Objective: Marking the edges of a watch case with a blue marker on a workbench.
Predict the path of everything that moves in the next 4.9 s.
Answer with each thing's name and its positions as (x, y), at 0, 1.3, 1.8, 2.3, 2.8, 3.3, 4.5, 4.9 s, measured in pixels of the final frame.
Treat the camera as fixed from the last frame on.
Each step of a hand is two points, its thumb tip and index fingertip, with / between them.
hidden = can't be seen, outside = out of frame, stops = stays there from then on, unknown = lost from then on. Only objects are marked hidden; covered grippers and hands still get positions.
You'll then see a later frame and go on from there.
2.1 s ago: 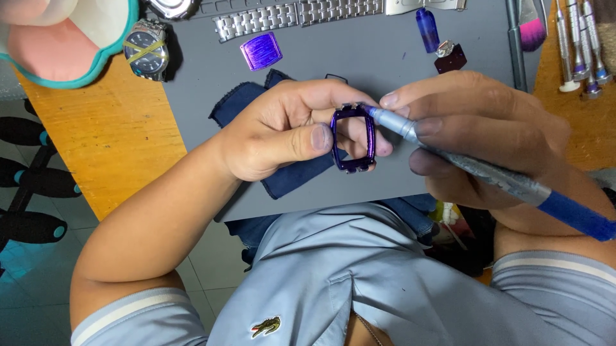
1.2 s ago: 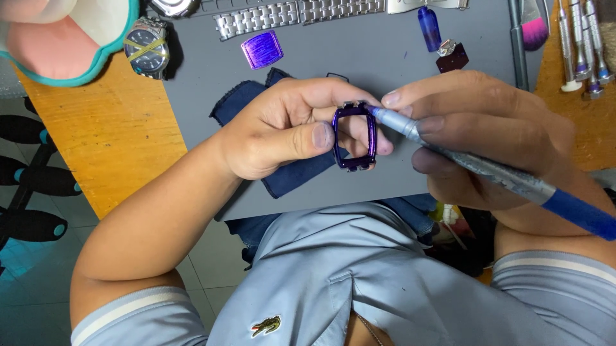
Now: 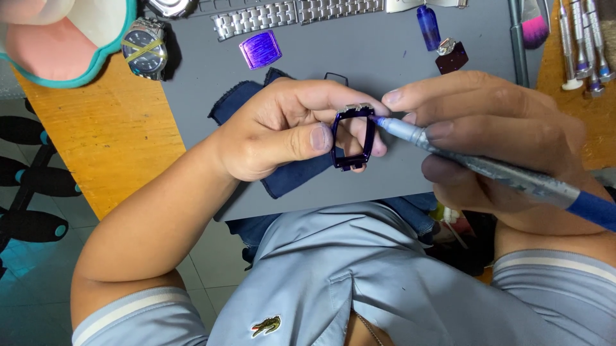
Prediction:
purple-inked rectangular watch case: (353, 137) (354, 137) (355, 137) (355, 136) (355, 135) (352, 128) (350, 125) (349, 124)
blue and silver marker: (501, 173) (505, 168) (510, 167) (512, 170) (507, 175) (510, 174) (503, 185) (501, 188)
left hand: (329, 140)/(382, 112) (330, 139)/(383, 112) (331, 142)/(384, 111) (330, 139)/(382, 108) (328, 139)/(382, 109) (326, 133)/(380, 103) (323, 131)/(376, 97) (319, 131)/(375, 96)
right hand: (424, 168)/(434, 135) (434, 162)/(444, 132) (440, 167)/(445, 133) (441, 168)/(443, 135) (439, 179)/(439, 146) (446, 175)/(446, 142) (428, 190)/(435, 154) (426, 197)/(435, 158)

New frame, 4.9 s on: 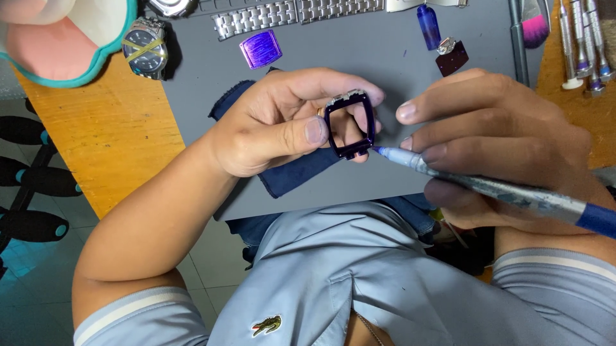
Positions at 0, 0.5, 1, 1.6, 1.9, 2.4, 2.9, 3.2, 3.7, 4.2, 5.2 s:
blue and silver marker: (501, 188) (499, 187) (495, 187) (491, 186) (489, 186) (489, 183) (484, 184) (487, 182) (491, 176) (489, 178) (477, 185)
right hand: (426, 198)/(435, 159) (426, 193)/(433, 156) (418, 195)/(425, 157) (420, 195)/(424, 154) (418, 192)/(425, 159) (419, 191)/(423, 155) (415, 196)/(418, 160) (424, 190)/(419, 158) (429, 190)/(430, 156) (425, 189)/(425, 153) (406, 197)/(412, 156)

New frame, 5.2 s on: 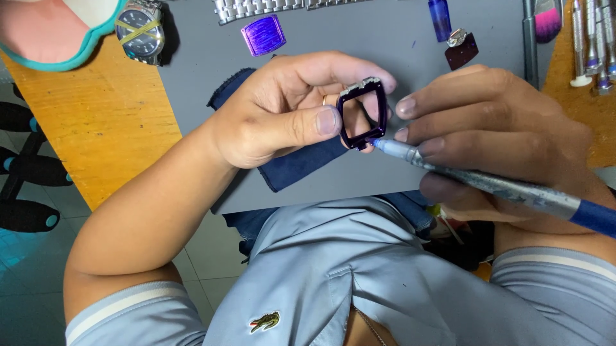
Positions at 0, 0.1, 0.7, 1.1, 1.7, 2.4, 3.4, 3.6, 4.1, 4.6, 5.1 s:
blue and silver marker: (499, 185) (495, 187) (497, 186) (495, 184) (493, 184) (496, 179) (490, 188) stops
right hand: (420, 196)/(430, 154) (419, 197)/(428, 155) (418, 196)/(424, 159) (421, 195)/(420, 160) (421, 195)/(426, 158) (418, 188)/(426, 152) (411, 193)/(419, 155) (411, 195)/(418, 157) (411, 198)/(414, 162) (413, 196)/(412, 160) (412, 195)/(420, 155)

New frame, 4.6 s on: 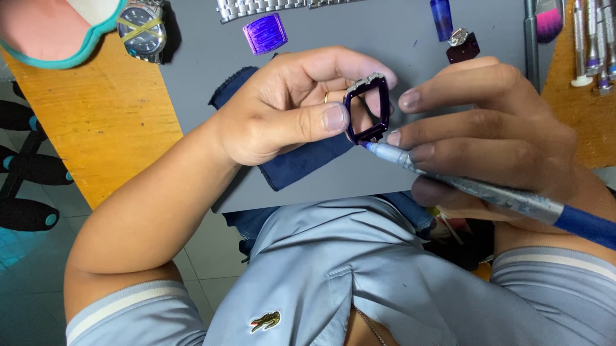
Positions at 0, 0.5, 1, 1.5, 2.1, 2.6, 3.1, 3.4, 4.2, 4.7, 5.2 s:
purple-inked rectangular watch case: (367, 110) (367, 108) (366, 110) (368, 109) (405, 45) (395, 52) (415, 52) (414, 51) (413, 17) (390, 28) (401, 48)
blue and silver marker: (493, 192) (497, 192) (521, 169) (430, 93) (461, 39) (452, 45) (483, 45) (483, 44) (491, 10) (515, 5) (479, 21)
right hand: (416, 196)/(416, 160) (415, 195)/(424, 155) (457, 160)/(458, 143) (363, 145)/(407, 79) (388, 87)/(448, 7) (378, 84)/(434, 12) (394, 92)/(472, 17) (397, 90)/(478, 14) (408, 55)/outside (406, 95)/outside (396, 85)/(468, 11)

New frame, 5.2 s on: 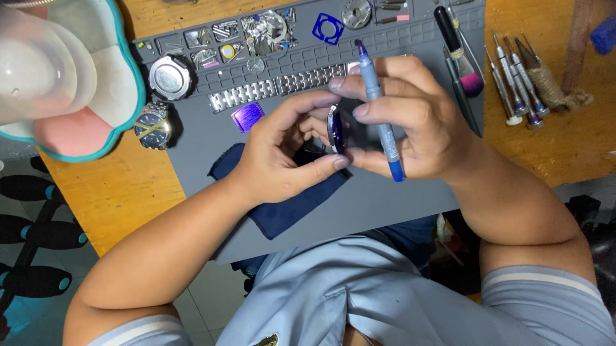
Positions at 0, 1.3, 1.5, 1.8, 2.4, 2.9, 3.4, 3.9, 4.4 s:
blue and silver marker: (380, 112) (455, 146) (447, 127) (448, 152) (441, 160) (438, 163) (435, 166) stops
right hand: (338, 154)/(367, 111) (404, 130)/(400, 110) (410, 135)/(417, 114) (398, 151)/(390, 124) (388, 159)/(382, 131) (383, 158)/(379, 132) (382, 159)/(375, 135) (382, 166)/(376, 138) (381, 167)/(376, 141)

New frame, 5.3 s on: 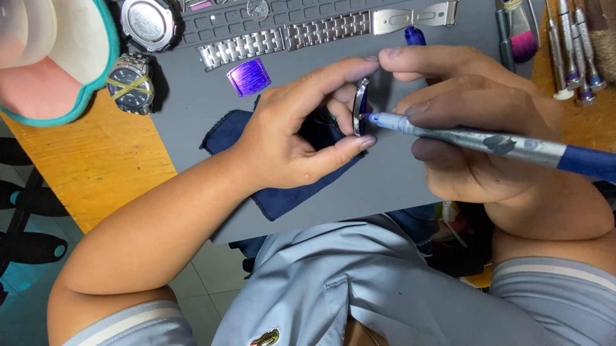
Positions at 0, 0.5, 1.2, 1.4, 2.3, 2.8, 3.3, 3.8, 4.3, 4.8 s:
purple-inked rectangular watch case: (360, 108) (361, 108) (358, 105) (359, 102) (359, 101) (360, 101) (360, 102) (357, 102) (358, 101) (351, 96)
blue and silver marker: (501, 144) (507, 134) (500, 138) (496, 148) (495, 153) (501, 160) (500, 160) (498, 161) (494, 164) (500, 79)
left hand: (370, 138)/(366, 67) (370, 138)/(366, 68) (371, 141)/(363, 65) (371, 137)/(360, 61) (371, 139)/(362, 60) (373, 141)/(362, 61) (372, 141)/(363, 62) (370, 141)/(360, 59) (368, 139)/(360, 60) (360, 136)/(346, 61)
right hand: (422, 146)/(422, 109) (430, 134)/(424, 104) (429, 145)/(419, 112) (426, 145)/(417, 114) (417, 151)/(416, 121) (418, 159)/(419, 124) (416, 160)/(415, 124) (414, 160)/(419, 128) (416, 164)/(415, 125) (456, 65)/(462, 37)

